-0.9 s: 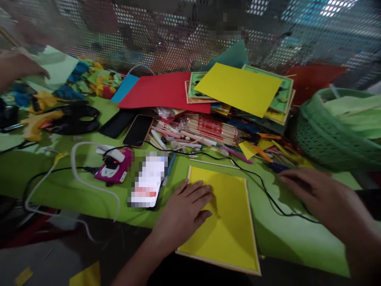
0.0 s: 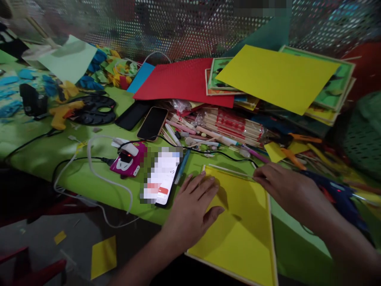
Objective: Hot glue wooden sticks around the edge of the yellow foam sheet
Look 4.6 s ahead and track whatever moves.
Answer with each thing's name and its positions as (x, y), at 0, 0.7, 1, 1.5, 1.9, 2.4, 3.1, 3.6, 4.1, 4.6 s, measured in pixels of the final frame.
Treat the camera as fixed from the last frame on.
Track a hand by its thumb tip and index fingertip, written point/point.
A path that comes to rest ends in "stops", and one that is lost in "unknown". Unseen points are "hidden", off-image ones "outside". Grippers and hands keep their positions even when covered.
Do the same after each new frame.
thin wooden stick: (232, 172) (230, 175) (229, 173) (236, 174) (238, 175) stops
left hand: (222, 208)/(221, 187) (220, 207)/(220, 189) (219, 205)/(221, 188) (216, 202)/(219, 188) (220, 202)/(223, 184) (219, 193)/(224, 175) (221, 191)/(223, 174) (212, 183)/(215, 168) stops
right hand: (257, 175)/(257, 178) (252, 181)/(253, 184) (251, 179)/(252, 183) (275, 178)/(271, 178) (283, 195)/(270, 189) (278, 198)/(260, 186) (276, 197)/(259, 184) (276, 199)/(263, 184) (267, 198)/(256, 184) (292, 192)/(281, 183)

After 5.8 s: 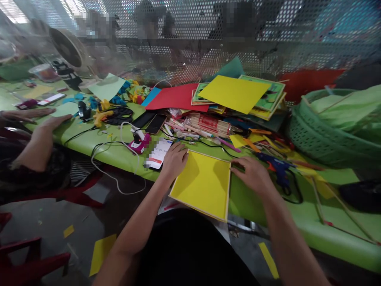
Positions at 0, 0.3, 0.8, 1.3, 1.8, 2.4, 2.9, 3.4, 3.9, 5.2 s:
yellow foam sheet with stick border: (204, 183) (204, 183) (204, 183) (204, 183) (204, 183) (204, 183) (203, 184) (203, 177) (206, 184) (210, 175)
thin wooden stick: (209, 156) (209, 156) (209, 156) (209, 156) (209, 156) (209, 156) (208, 155) (215, 153) (223, 163) (234, 176)
left hand: (186, 153)/(190, 151) (187, 154)/(190, 150) (187, 155)/(189, 150) (190, 158)/(193, 151) (191, 157)/(194, 151) (190, 157)/(192, 150) (184, 152)/(187, 150) (182, 152)/(186, 151) (192, 159)/(195, 158) (199, 149)/(200, 150)
right hand: (231, 167)/(230, 164) (232, 167)/(231, 165) (231, 168)/(231, 161) (225, 170)/(222, 162) (224, 170)/(222, 161) (228, 166)/(226, 162) (227, 166)/(229, 168) (233, 166)/(237, 170) (239, 168)/(238, 167) (243, 142)/(245, 146)

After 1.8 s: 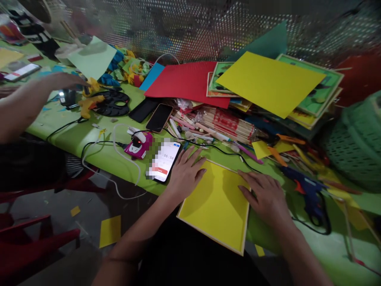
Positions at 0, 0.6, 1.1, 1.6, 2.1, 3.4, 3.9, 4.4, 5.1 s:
yellow foam sheet with stick border: (218, 203) (218, 203) (217, 204) (218, 195) (219, 202) (227, 194) stops
thin wooden stick: (226, 168) (226, 168) (225, 169) (235, 168) (244, 180) (260, 204) stops
left hand: (204, 169)/(206, 159) (202, 169)/(205, 160) (197, 167)/(202, 165) (195, 166)/(199, 164) (203, 169)/(207, 168) (212, 156)/(213, 158) (215, 157)/(214, 160) (209, 150)/(209, 153) (205, 151)/(206, 155)
right hand: (241, 186)/(239, 173) (248, 182)/(243, 175) (245, 181)/(246, 182) (253, 181)/(256, 186) (260, 187)/(258, 183) (276, 159)/(274, 163) (277, 181)/(270, 178) (256, 180)/(250, 172) (250, 179)/(245, 173)

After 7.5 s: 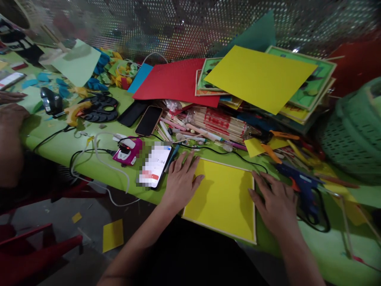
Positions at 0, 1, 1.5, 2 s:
left hand: (201, 175)/(199, 158) (196, 172)/(199, 164) (196, 172)/(201, 163) (196, 167)/(199, 152)
right hand: (252, 189)/(254, 172) (256, 190)/(254, 180) (262, 189)/(260, 179) (265, 190)/(262, 183)

